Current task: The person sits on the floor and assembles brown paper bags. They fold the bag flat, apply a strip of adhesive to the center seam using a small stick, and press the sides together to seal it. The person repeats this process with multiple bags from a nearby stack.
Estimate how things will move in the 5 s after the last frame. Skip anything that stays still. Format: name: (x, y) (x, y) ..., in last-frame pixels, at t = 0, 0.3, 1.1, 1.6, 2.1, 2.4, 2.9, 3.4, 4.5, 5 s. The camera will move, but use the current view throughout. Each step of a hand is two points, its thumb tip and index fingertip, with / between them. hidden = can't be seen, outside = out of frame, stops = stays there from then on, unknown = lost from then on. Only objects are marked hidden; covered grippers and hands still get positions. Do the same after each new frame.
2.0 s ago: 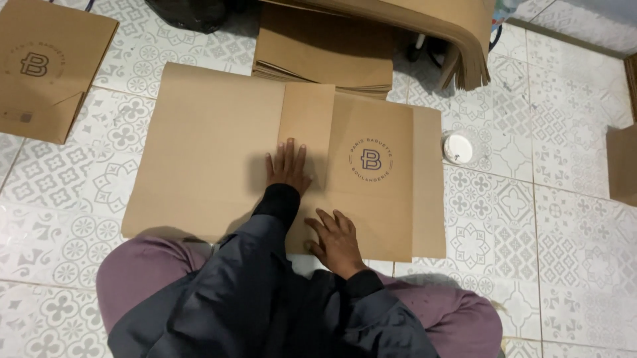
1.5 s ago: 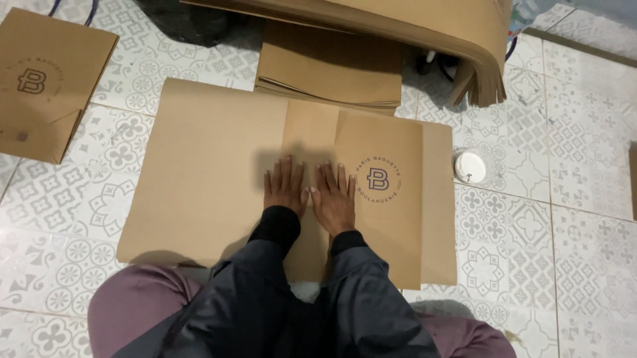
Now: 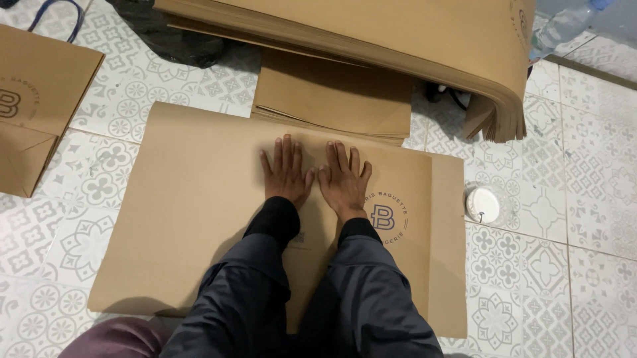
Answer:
left hand: (313, 169)/(299, 144) (313, 168)/(305, 142) (318, 170)/(309, 142) (318, 169)/(312, 145) (318, 170)/(312, 145) (318, 170)/(312, 145) (309, 226)/(311, 200) (303, 249)/(303, 222) (307, 281)/(307, 253) (315, 275)/(321, 248)
right hand: (322, 166)/(329, 144) (322, 167)/(330, 143) (324, 180)/(328, 157) (320, 189)/(326, 165) (323, 171)/(330, 149) (309, 240)/(314, 215) (309, 241)/(315, 214) (306, 255)/(316, 228) (294, 333)/(301, 304) (296, 332)/(306, 300)

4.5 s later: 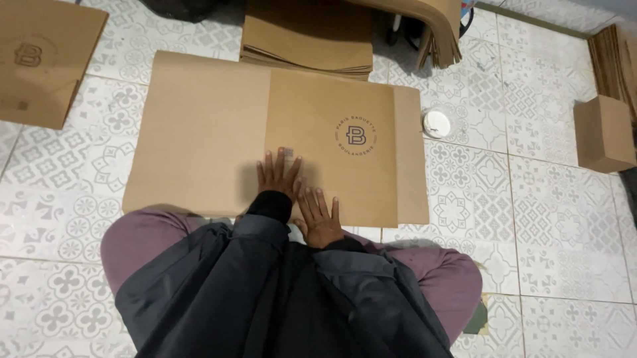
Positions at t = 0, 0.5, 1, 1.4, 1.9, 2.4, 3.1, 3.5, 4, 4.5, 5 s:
left hand: (301, 179)/(300, 159) (308, 174)/(311, 154) (315, 130)/(312, 110) (312, 108)/(305, 87) (302, 94)/(298, 79) (301, 95)/(298, 80) (309, 117)/(303, 95) (303, 174)/(298, 153) (301, 192)/(295, 167) (291, 196)/(274, 169) (276, 196)/(270, 176)
right hand: (294, 219)/(298, 194) (296, 219)/(302, 194) (301, 202)/(302, 190) (308, 175)/(308, 173) (309, 111)/(307, 92) (306, 85)/(310, 69) (306, 177)/(311, 153) (306, 184)/(311, 162) (305, 217)/(306, 195) (388, 200)/(397, 206) (402, 210)/(406, 205)

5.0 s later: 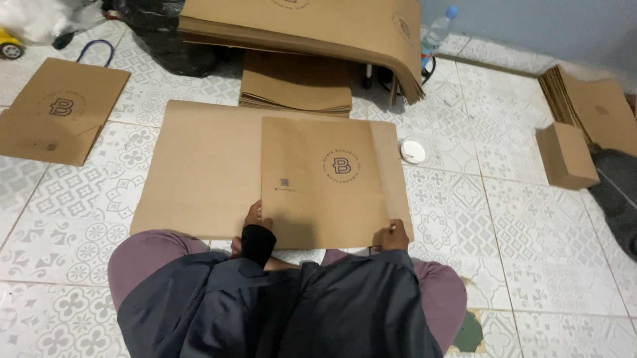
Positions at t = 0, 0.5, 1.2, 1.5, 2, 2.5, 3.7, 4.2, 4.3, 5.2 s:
brown paper bag with printed logo: (322, 180) (317, 160) (294, 96) (292, 85) (287, 76) (294, 68) stops
brown paper bag sheet with printed logo: (235, 171) (235, 171) (235, 171) (235, 171) (235, 171) (235, 171) (274, 170) (275, 167) (275, 168) (305, 160)
left hand: (267, 219)/(261, 201) (257, 207)/(252, 185) (219, 118)/(228, 122) (216, 84)/(221, 89) (219, 49)/(219, 64) (230, 104)/(228, 110) (299, 233)/(293, 209) (297, 232)/(290, 210) (299, 231)/(291, 207) (283, 173)/(280, 162)
right hand: (384, 229)/(388, 225) (386, 215)/(387, 210) (344, 139)/(355, 130) (344, 118)/(351, 104) (337, 99)/(345, 87) (346, 136)/(355, 127) (409, 218)/(411, 216) (405, 211)/(409, 209) (404, 211)/(406, 211) (296, 198)/(304, 191)

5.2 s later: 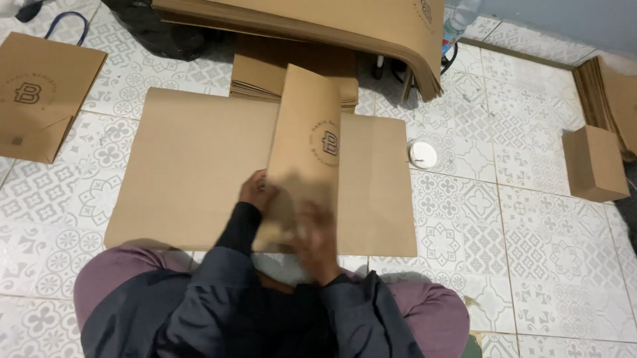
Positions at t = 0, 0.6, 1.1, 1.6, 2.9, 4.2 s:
brown paper bag sheet with printed logo: (304, 164) (273, 162) (265, 164) (260, 164) (273, 169) (275, 167)
left hand: (277, 185)/(274, 171) (230, 187)/(224, 175) (221, 191)/(213, 178) (216, 191)/(208, 177) (227, 190)/(216, 169) (228, 194)/(222, 174)
right hand: (285, 230)/(295, 220) (302, 174)/(321, 166) (295, 177)/(318, 165) (291, 178)/(315, 164) (301, 183)/(309, 166) (305, 185)/(311, 171)

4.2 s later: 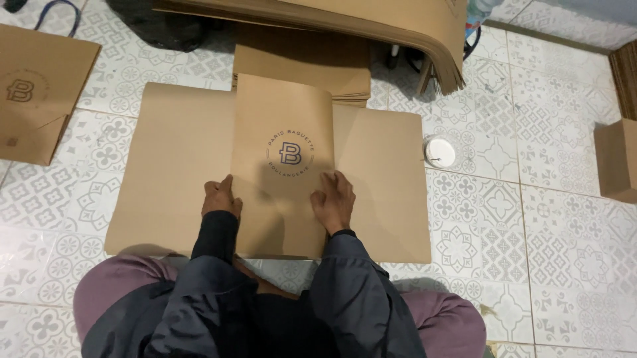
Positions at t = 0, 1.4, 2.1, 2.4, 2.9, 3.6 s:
brown paper bag sheet with printed logo: (284, 169) (305, 183) stops
left hand: (236, 201)/(229, 179) (284, 165)/(274, 134) (287, 163)/(273, 123) (286, 163)/(273, 124) (286, 165)/(273, 124) (284, 160)/(272, 119)
right hand: (316, 192)/(322, 176) (329, 148)/(339, 127) (329, 146)/(338, 132) (332, 141)/(339, 128) stops

